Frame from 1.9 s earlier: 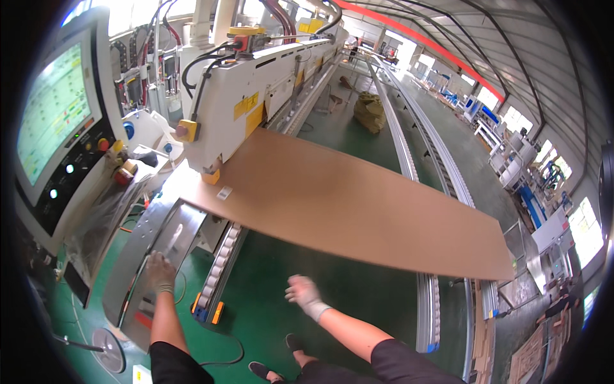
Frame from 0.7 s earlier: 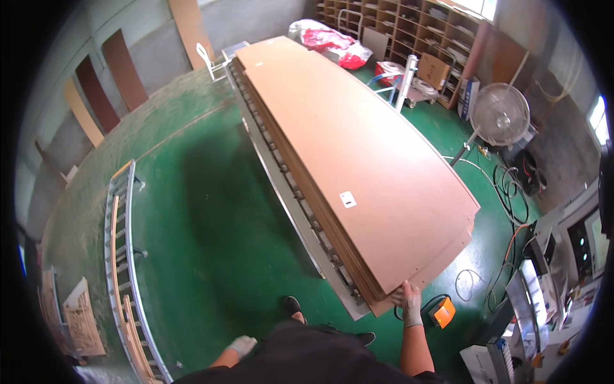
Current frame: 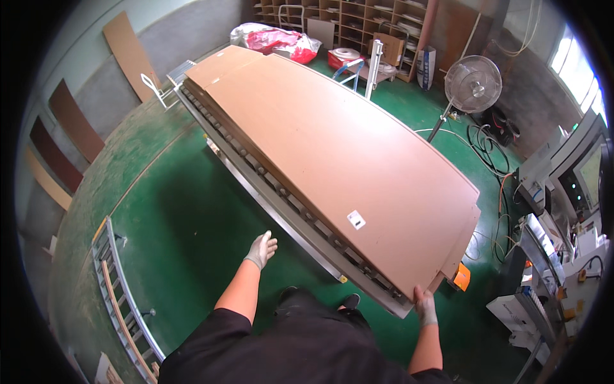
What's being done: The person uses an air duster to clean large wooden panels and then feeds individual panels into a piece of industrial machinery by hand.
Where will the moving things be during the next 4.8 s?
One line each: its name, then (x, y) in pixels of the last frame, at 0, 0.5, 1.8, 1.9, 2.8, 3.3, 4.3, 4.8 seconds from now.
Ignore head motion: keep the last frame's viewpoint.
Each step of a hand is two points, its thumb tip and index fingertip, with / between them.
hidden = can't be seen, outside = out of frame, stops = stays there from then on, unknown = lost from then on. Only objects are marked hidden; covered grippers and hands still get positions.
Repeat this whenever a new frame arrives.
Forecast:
large wide brown wooden panel: (345, 161) (300, 206) (259, 201) (260, 202) (371, 337) (440, 365) outside (470, 379)
left hand: (262, 235)/(262, 238) (240, 215)/(252, 217) (196, 213)/(211, 222) (199, 188)/(213, 196) (300, 263)/(317, 279) (378, 325)/(383, 330) (419, 345)/(421, 350) (445, 367)/(442, 371)
right hand: (412, 285)/(411, 294) (321, 375)/(318, 378) (360, 263)/(361, 278) (357, 261)/(359, 273) outside outside outside outside

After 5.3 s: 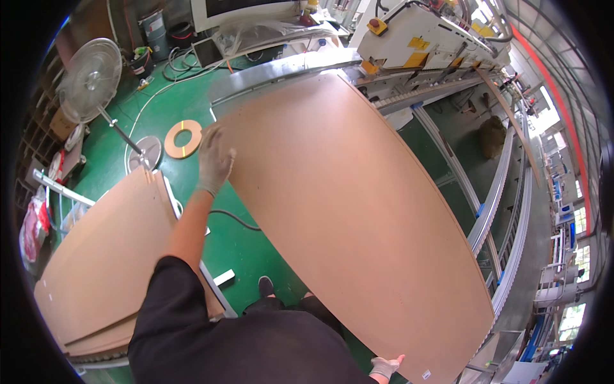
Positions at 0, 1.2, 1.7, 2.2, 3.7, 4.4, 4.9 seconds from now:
large wide brown wooden panel: (350, 216) (347, 186) (394, 175) (512, 165) stops
long narrow brown wooden panel: (106, 254) (106, 254) (106, 254) (106, 254) (124, 251) (205, 269) (220, 282)
left hand: (230, 147)/(221, 127) (272, 97)/(281, 87) (311, 86)/(313, 75) (295, 121)/(289, 113) (142, 322)/(154, 324) (147, 319)/(155, 319) (173, 337)/(179, 332)
right hand: (406, 355)/(398, 345) (396, 339)/(404, 343) (430, 292)/(426, 299) (392, 200)/(381, 203) (184, 264)/(197, 266) (259, 312)/(272, 311) (312, 327)/(317, 327)

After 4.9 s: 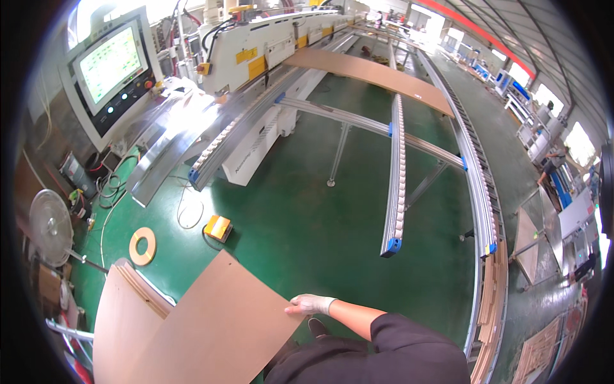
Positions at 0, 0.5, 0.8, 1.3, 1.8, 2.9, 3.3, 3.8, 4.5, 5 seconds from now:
long narrow brown wooden panel: (216, 331) outside outside outside outside (282, 338) (335, 253) (349, 204) (260, 145) (215, 133)
left hand: outside outside outside outside outside (232, 344)/(241, 333) (257, 283)/(265, 277) (275, 239)/(282, 232) (198, 167)/(190, 162) (177, 166)/(171, 157)
right hand: (285, 311)/(296, 311) (327, 291)/(326, 288) (232, 286)/(230, 275) (237, 328)/(251, 318) (352, 323)/(367, 317) (457, 269)/(459, 275) (456, 251)/(456, 258) (447, 207)/(451, 218) (402, 216)/(410, 208) (358, 233)/(366, 229)

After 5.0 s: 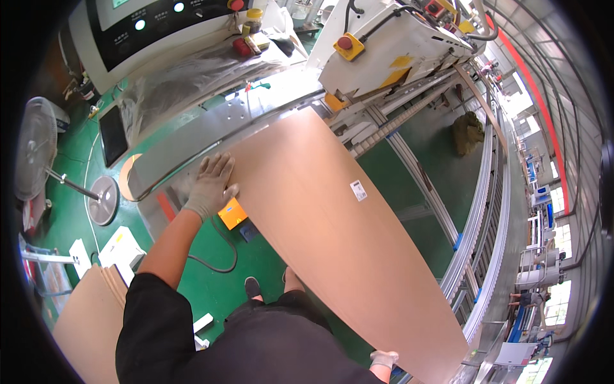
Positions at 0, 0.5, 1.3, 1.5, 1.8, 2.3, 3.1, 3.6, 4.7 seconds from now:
long narrow brown wooden panel: (341, 235) (310, 166) (376, 128) (390, 133) (403, 161) (409, 134) (409, 134) hidden hidden
left hand: (233, 186)/(229, 159) (224, 175)/(222, 149) (300, 131)/(294, 112) (309, 117)/(298, 99) (307, 110)/(295, 102) (236, 235)/(232, 242) outside outside unknown
right hand: (380, 342)/(388, 340) (382, 352)/(386, 355) (417, 297)/(415, 304) (427, 279)/(422, 286) (435, 244)/(427, 246) (355, 236)/(350, 233) (175, 354)/(167, 337) (170, 354)/(163, 343) outside/(107, 383)

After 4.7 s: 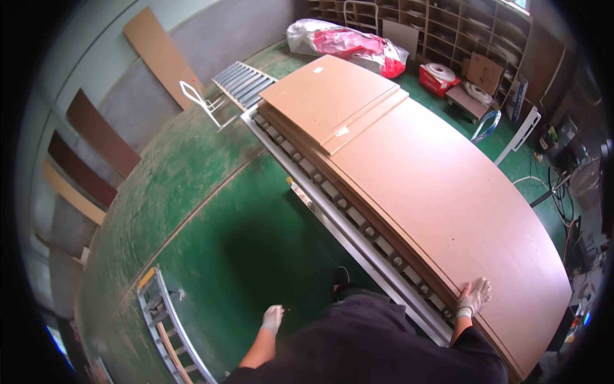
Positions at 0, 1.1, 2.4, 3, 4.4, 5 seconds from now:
small square brown wooden panel: (326, 96) (330, 110) (360, 162) (461, 263) hidden hidden
small square brown wooden panel: (365, 120) (383, 130) (517, 302) stops
left hand: (280, 308)/(283, 310) (289, 88)/(283, 90) (330, 145)/(322, 130) (391, 194)/(381, 185) (492, 355)/(489, 347) outside
right hand: (470, 287)/(485, 281) (330, 155)/(352, 156) (354, 268)/(359, 271) (421, 347)/(424, 344) outside unknown

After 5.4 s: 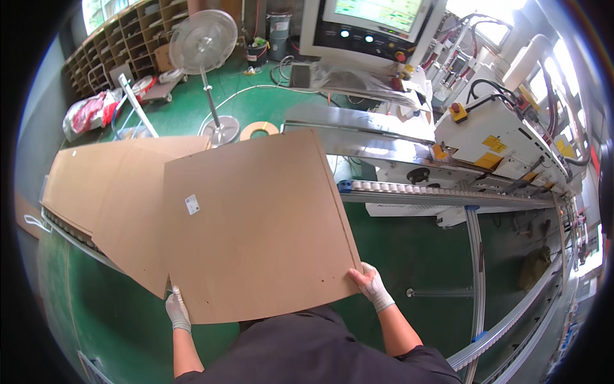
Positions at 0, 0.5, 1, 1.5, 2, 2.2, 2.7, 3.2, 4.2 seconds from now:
small square brown wooden panel: (259, 228) (454, 197) (468, 181) (483, 192) (450, 200) (457, 203) (398, 251) stops
small square brown wooden panel: (139, 211) (139, 211) (139, 211) (139, 211) (139, 211) (139, 211) (164, 223) (195, 232) (310, 213)
left hand: (174, 283)/(185, 295) (246, 233)/(251, 242) (298, 234)/(300, 244) (367, 233)/(365, 242) (236, 294)/(235, 303) (168, 303)/(182, 312) (174, 288)/(188, 290) (142, 293)/(137, 292) (213, 220)/(221, 227)
right hand: (350, 270)/(351, 266) (431, 256)/(420, 253) (440, 253)/(433, 245) (445, 253)/(439, 243) (447, 250)/(440, 245) (438, 250)/(437, 248) (236, 268)/(238, 269) (262, 265)/(263, 266) (403, 270)/(397, 268)

